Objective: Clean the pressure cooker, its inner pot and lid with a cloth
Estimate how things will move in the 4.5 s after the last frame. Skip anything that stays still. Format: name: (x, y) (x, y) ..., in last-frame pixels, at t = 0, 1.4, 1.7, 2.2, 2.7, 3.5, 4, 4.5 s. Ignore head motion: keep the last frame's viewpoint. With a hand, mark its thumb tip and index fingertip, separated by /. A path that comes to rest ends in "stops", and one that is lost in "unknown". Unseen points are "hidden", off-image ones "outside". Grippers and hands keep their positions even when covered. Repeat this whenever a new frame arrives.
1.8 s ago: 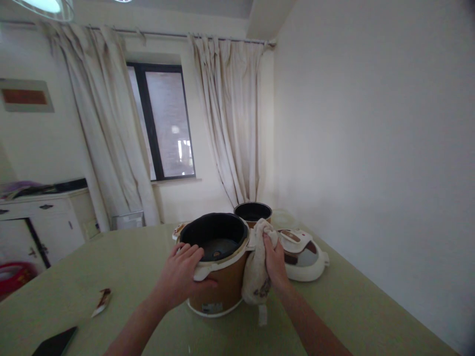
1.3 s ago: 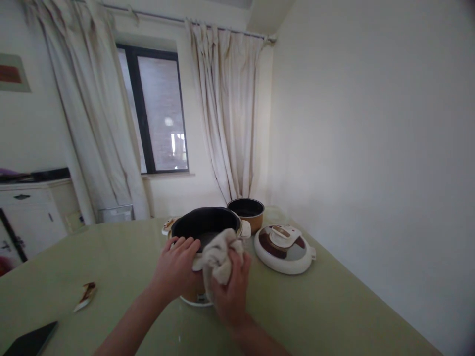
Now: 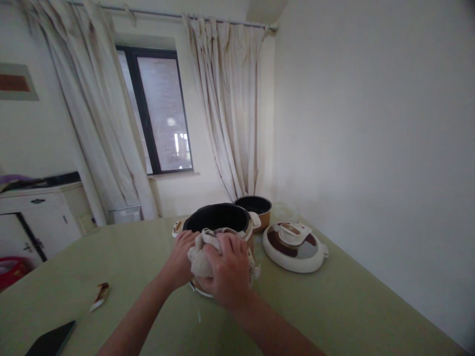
beige patterned cloth: (203, 256) hidden (248, 274) (226, 283) (247, 256) (243, 260) (237, 268) (238, 271)
left hand: (202, 257)/(206, 249) (224, 252)/(212, 246) (220, 258)/(215, 232) (217, 250)/(205, 244) (214, 245)/(205, 245) (217, 251)/(207, 242) (220, 250)/(209, 242) (223, 250)/(209, 243)

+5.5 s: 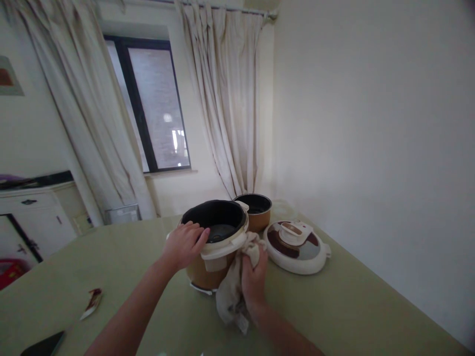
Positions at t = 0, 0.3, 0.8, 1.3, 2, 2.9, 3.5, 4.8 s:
gold pressure cooker body: (215, 246) (215, 246) (214, 242) (213, 247) hidden (205, 238) (205, 243) (201, 245)
beige patterned cloth: (237, 281) (249, 241) (208, 256) (245, 274) (240, 274) (215, 280) (217, 291) (210, 289)
right hand: (245, 254)/(250, 242) (247, 228)/(245, 222) (203, 274)/(206, 251) (246, 258)/(251, 245) (241, 271)/(242, 253) (208, 279)/(207, 279) (210, 293)/(206, 292) (163, 302)/(168, 300)

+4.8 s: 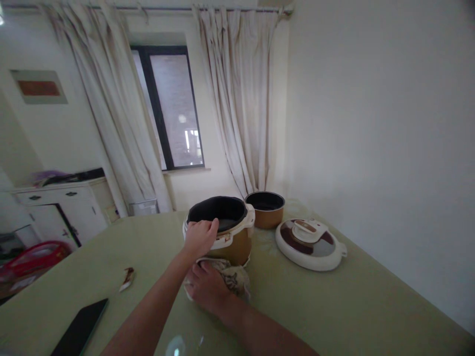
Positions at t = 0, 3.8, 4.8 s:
beige patterned cloth: (226, 277) (202, 219) (234, 222)
left hand: (214, 225)/(216, 230) (218, 259)/(185, 245) (217, 259)/(185, 246)
right hand: (185, 284)/(189, 282) (189, 214)/(193, 211) (238, 219)/(229, 215)

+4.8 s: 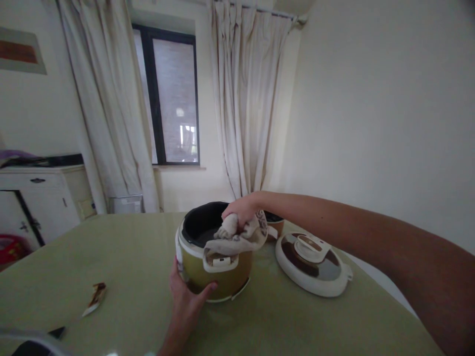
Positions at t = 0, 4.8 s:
right hand: (242, 231)/(231, 226) (232, 234)/(229, 232)

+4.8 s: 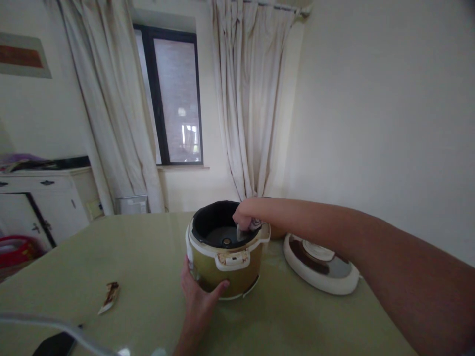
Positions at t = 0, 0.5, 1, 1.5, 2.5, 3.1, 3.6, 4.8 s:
gold pressure cooker body: (226, 251) (224, 251) (224, 253) (225, 254) (226, 251) (224, 252) (231, 252) (241, 262)
beige patterned cloth: (247, 228) (253, 228) (244, 241) (216, 215) (259, 216) (203, 230) (281, 232) (306, 310)
left hand: (222, 275)/(185, 256) (222, 275)/(184, 256) (222, 275)/(184, 256) (222, 277)/(184, 257) (222, 275)/(185, 256) (221, 275)/(184, 256) (223, 259)/(217, 236) (264, 282)/(251, 253)
right hand: (240, 233)/(237, 231) (235, 244)/(233, 241) (229, 255)/(214, 244) (202, 206)/(201, 199) (245, 210)/(242, 202) (194, 232)/(183, 226) (302, 255)/(285, 231) (295, 243)/(290, 235)

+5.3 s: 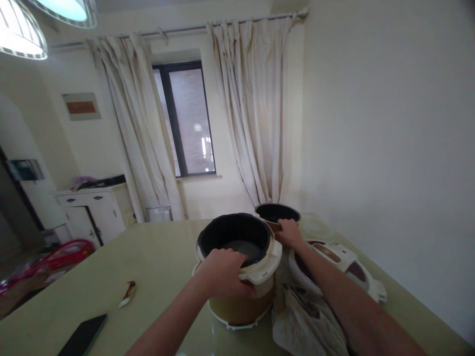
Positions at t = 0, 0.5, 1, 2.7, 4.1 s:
gold pressure cooker body: (237, 271) (236, 274) (236, 274) (239, 279) (240, 285)
gold inner pot with black lining: (278, 219) (258, 187) (232, 219) (236, 244) hidden
white and brown cooker lid: (340, 271) (340, 271) (340, 271) (333, 276) (228, 243)
left hand: (254, 297)/(243, 272) (249, 253)/(243, 244) (193, 235)/(191, 227) (246, 265)/(241, 268) (215, 282)/(189, 252)
right hand: (276, 232)/(278, 228) (265, 205)/(276, 199) (242, 235)/(250, 225) (326, 255)/(323, 247) (232, 219)/(233, 206)

